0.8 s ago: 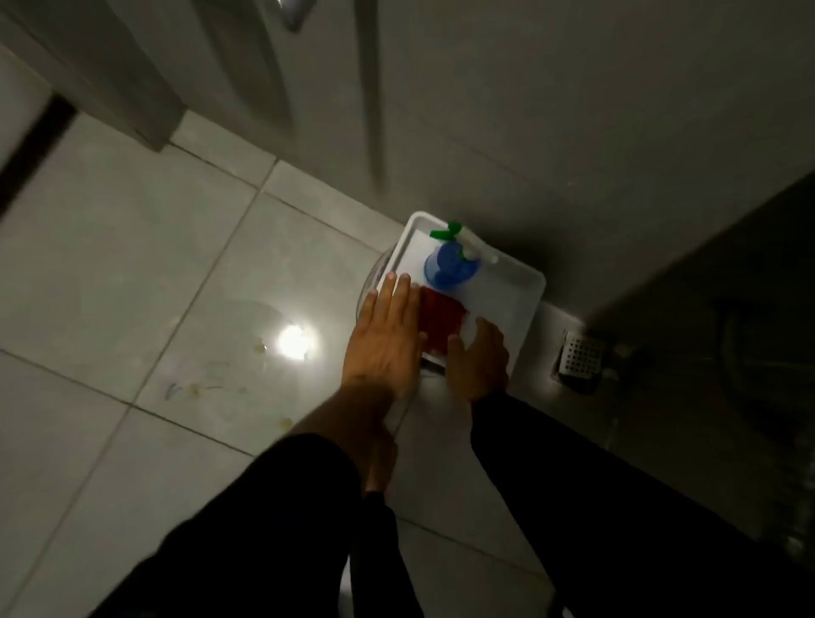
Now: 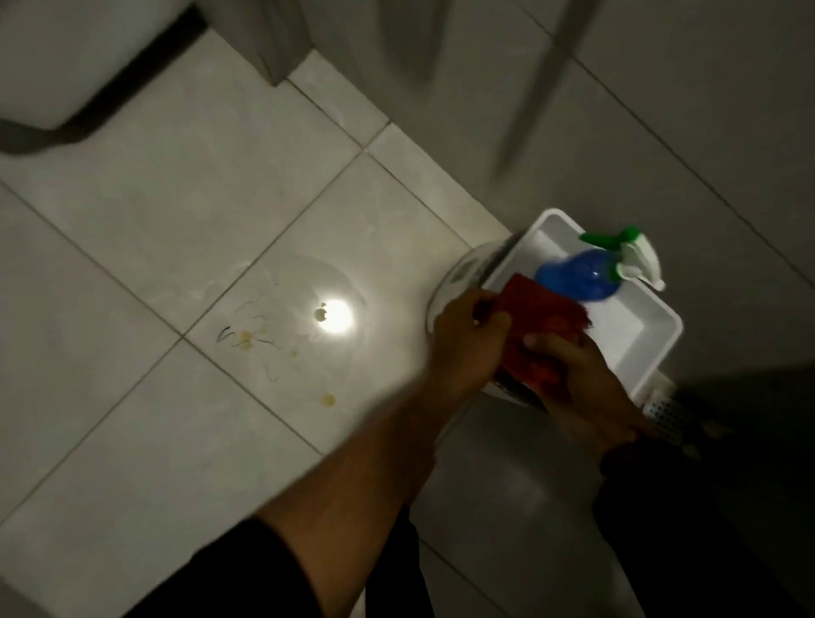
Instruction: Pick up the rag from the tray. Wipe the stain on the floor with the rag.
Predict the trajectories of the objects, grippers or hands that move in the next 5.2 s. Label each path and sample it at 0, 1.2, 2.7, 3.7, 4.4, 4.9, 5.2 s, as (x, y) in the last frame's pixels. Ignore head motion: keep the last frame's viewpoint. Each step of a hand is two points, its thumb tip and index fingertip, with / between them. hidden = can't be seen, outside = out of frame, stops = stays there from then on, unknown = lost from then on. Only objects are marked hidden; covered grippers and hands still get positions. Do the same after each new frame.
red rag: (537, 331) (217, 372) (281, 298) (285, 352) (220, 319) (209, 356) (262, 275)
left hand: (499, 314)/(500, 299) (209, 395)/(179, 379) stops
right hand: (519, 341)/(515, 307) (222, 384)/(208, 359) (290, 311)/(294, 282) (286, 347)/(285, 320) (233, 328)/(213, 298) (223, 353)/(195, 331) (260, 275)/(271, 245)

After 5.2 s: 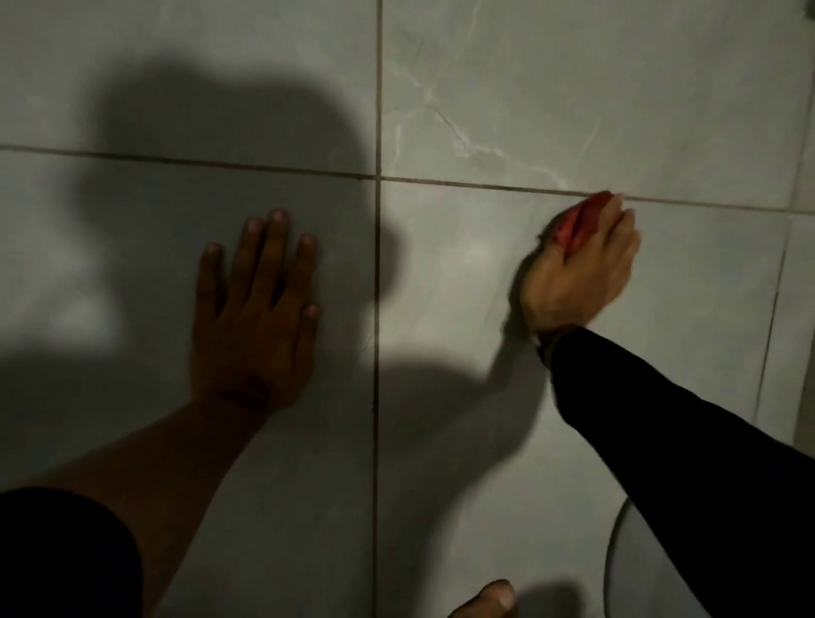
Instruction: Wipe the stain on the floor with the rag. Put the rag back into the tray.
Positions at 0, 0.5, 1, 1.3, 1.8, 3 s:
red rag: (585, 226) (491, 297) (461, 342) (530, 347) (549, 502) outside
left hand: (305, 302)/(291, 233) (305, 302)/(294, 233) (305, 304)/(294, 232) (305, 303)/(294, 233) (361, 370)/(333, 297) outside
right hand: (578, 222)/(630, 198) (491, 290)/(487, 238) (454, 349)/(450, 310) (494, 373)/(534, 333) (542, 516)/(548, 474) outside

